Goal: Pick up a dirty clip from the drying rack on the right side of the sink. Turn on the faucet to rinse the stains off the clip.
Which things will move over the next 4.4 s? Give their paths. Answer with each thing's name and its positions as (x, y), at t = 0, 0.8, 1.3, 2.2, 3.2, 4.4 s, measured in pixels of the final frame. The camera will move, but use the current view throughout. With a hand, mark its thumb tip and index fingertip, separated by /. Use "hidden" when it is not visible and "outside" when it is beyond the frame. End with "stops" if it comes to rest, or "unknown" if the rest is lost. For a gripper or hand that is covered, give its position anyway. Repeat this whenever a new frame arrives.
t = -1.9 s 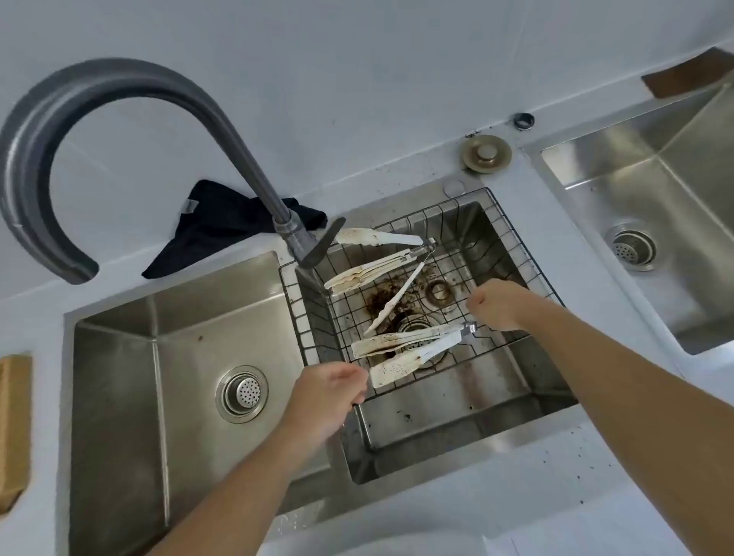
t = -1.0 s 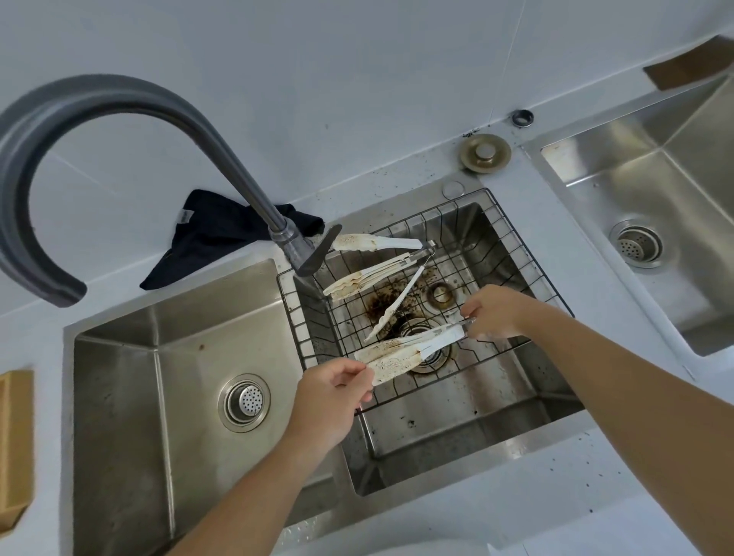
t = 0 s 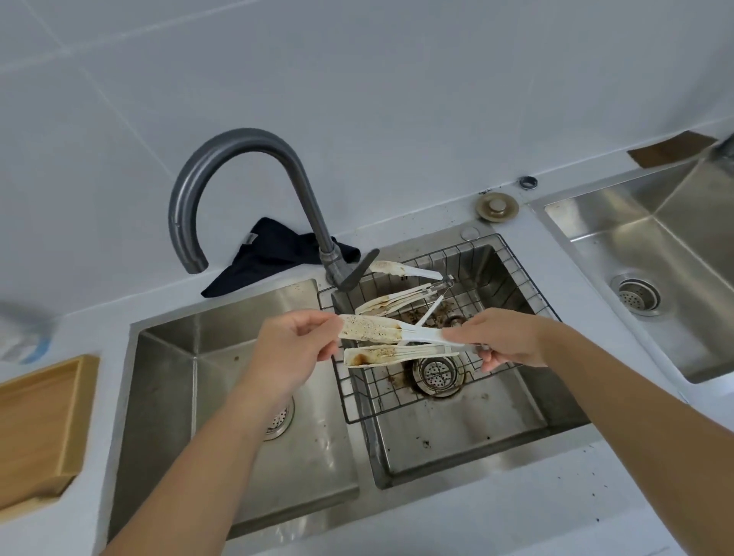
white kitchen tongs: (407, 343) (265, 387) (176, 386) (187, 356) (220, 346) (214, 352)
left hand: (341, 322)/(346, 320) (200, 340)/(201, 343) (123, 373)/(132, 378) (214, 340)/(217, 336) (231, 339)/(239, 331) (224, 344)/(235, 336)
right hand: (439, 333)/(443, 348) (315, 381)/(321, 397) (229, 391)/(246, 401) (225, 366)/(230, 379) (366, 243)/(371, 244) (364, 258)/(370, 267)

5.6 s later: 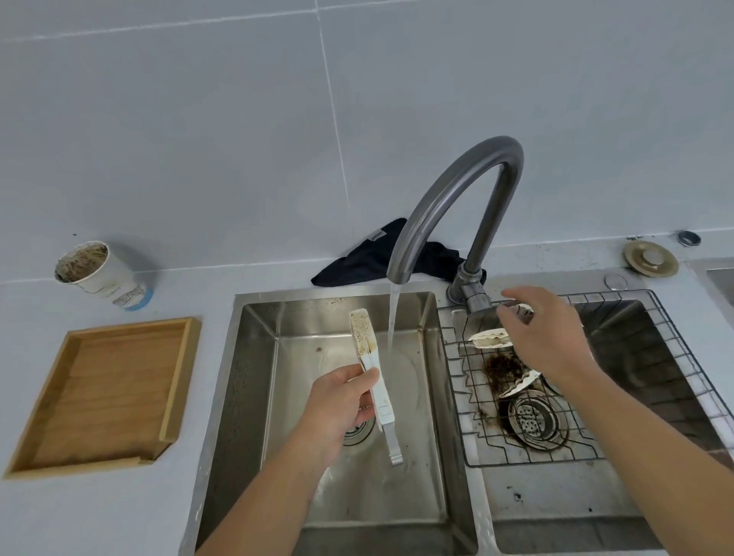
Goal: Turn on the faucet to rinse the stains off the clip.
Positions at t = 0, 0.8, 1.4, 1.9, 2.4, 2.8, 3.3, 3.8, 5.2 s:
white kitchen tongs: (377, 384) (390, 385) (383, 386) (373, 367) (371, 364) (363, 345) (361, 348) (362, 331) (362, 332)
left hand: (375, 375)/(383, 374) (394, 375)/(399, 381) (392, 374)/(395, 371) (383, 368)/(376, 349) (394, 365)/(375, 339) (371, 382)/(337, 314) (358, 391)/(341, 334) (352, 370)/(340, 348) (348, 367)/(334, 354)
right hand: (502, 308)/(501, 293) (378, 359)/(386, 311) (378, 347)/(381, 321) (388, 314)/(387, 318) (388, 314)/(386, 315) (386, 321)/(379, 309) (383, 347)/(391, 341) (413, 321)/(402, 315) (398, 341)/(397, 351)

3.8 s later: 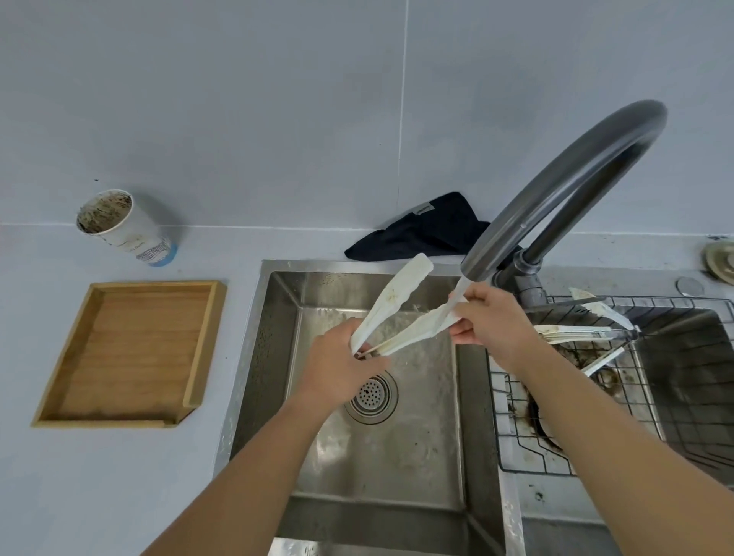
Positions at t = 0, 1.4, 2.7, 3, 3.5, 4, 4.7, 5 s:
white kitchen tongs: (401, 316) (403, 318) (407, 302) (414, 311) (409, 310) (394, 319) (404, 332) (404, 340)
left hand: (389, 358)/(376, 332) (384, 354)/(370, 338) (388, 334)/(370, 333) (392, 343)/(381, 341) (408, 356)/(386, 353) (391, 375)/(371, 367) (387, 367)/(393, 365) (375, 375)/(393, 397)
right hand: (459, 311)/(447, 303) (443, 332)/(443, 345) (447, 310)/(450, 289) (410, 332)/(436, 306) (419, 324)/(422, 317) (419, 302)/(437, 279) (427, 295)/(432, 281) (407, 347)/(418, 281)

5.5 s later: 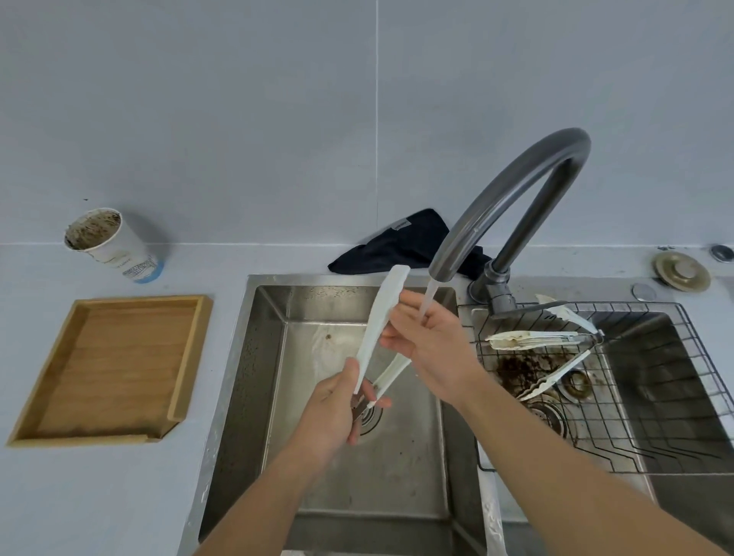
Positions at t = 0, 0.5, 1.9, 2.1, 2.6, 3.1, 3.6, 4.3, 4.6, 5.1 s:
white kitchen tongs: (382, 342) (391, 341) (406, 345) (407, 340) (409, 300) (390, 310) (394, 303) (401, 318) (392, 316) (375, 315)
left hand: (350, 356)/(371, 401) (364, 344)/(391, 379) (404, 344)/(415, 346) (405, 341)/(417, 340) (399, 309)/(407, 301) (380, 348)/(393, 345) (378, 345)/(391, 345) (376, 377)/(400, 361) (362, 363)/(380, 353) (332, 336)/(352, 331)
right hand: (389, 315)/(381, 302) (405, 297)/(395, 297) (409, 303)/(402, 315) (413, 305)/(403, 312) (425, 322)/(446, 287) (400, 334)/(403, 305) (405, 299)/(407, 303) (439, 284)/(443, 270) (444, 282)/(443, 287) (406, 326)/(440, 314)

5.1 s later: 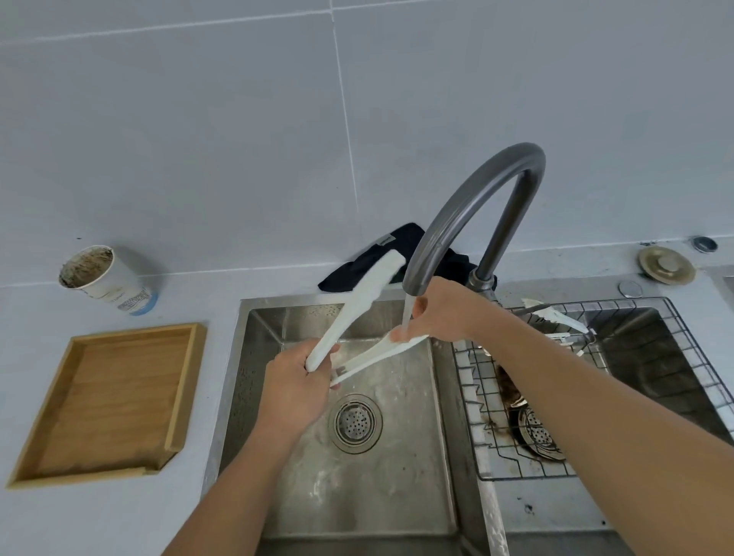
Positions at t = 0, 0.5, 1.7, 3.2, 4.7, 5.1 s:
white kitchen tongs: (361, 331) (362, 323) (378, 341) (373, 351) (418, 349) (407, 371)
left hand: (321, 355)/(340, 348) (349, 360)/(338, 355) (368, 366)/(378, 364) (380, 388)/(345, 342) (407, 308)/(406, 317) (373, 334)/(380, 341)
right hand: (392, 340)/(424, 326) (421, 307)/(412, 312) (377, 335)/(399, 278) (411, 309)/(413, 303) (424, 337)/(401, 368) (403, 384)/(402, 361)

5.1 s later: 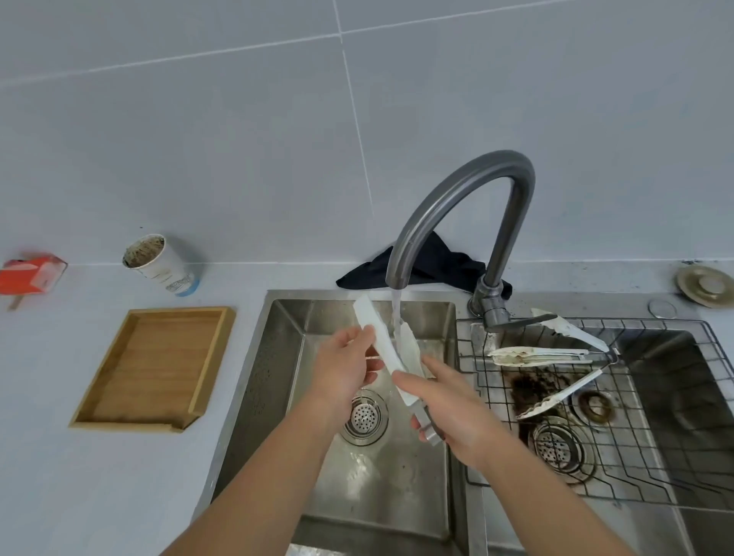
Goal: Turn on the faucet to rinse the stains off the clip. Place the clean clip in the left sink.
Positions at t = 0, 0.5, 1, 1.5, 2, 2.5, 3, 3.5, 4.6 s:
white kitchen tongs: (397, 365) (371, 418) (325, 435) (304, 441) (307, 448) stops
left hand: (370, 327)/(378, 335) (359, 414)/(343, 397) (305, 439)/(300, 411) (298, 432)/(301, 417) (291, 448)/(299, 428) (290, 453)/(304, 436) (274, 447)/(284, 441) (259, 424)/(274, 424) (456, 426)/(468, 428)
right hand: (389, 375)/(393, 354) (360, 410)/(388, 384) (330, 438)/(341, 418) (302, 446)/(313, 426) (306, 456)/(302, 435) (311, 457)/(304, 447) (335, 442)/(329, 445) (366, 441)/(352, 443) (658, 436)/(629, 427)

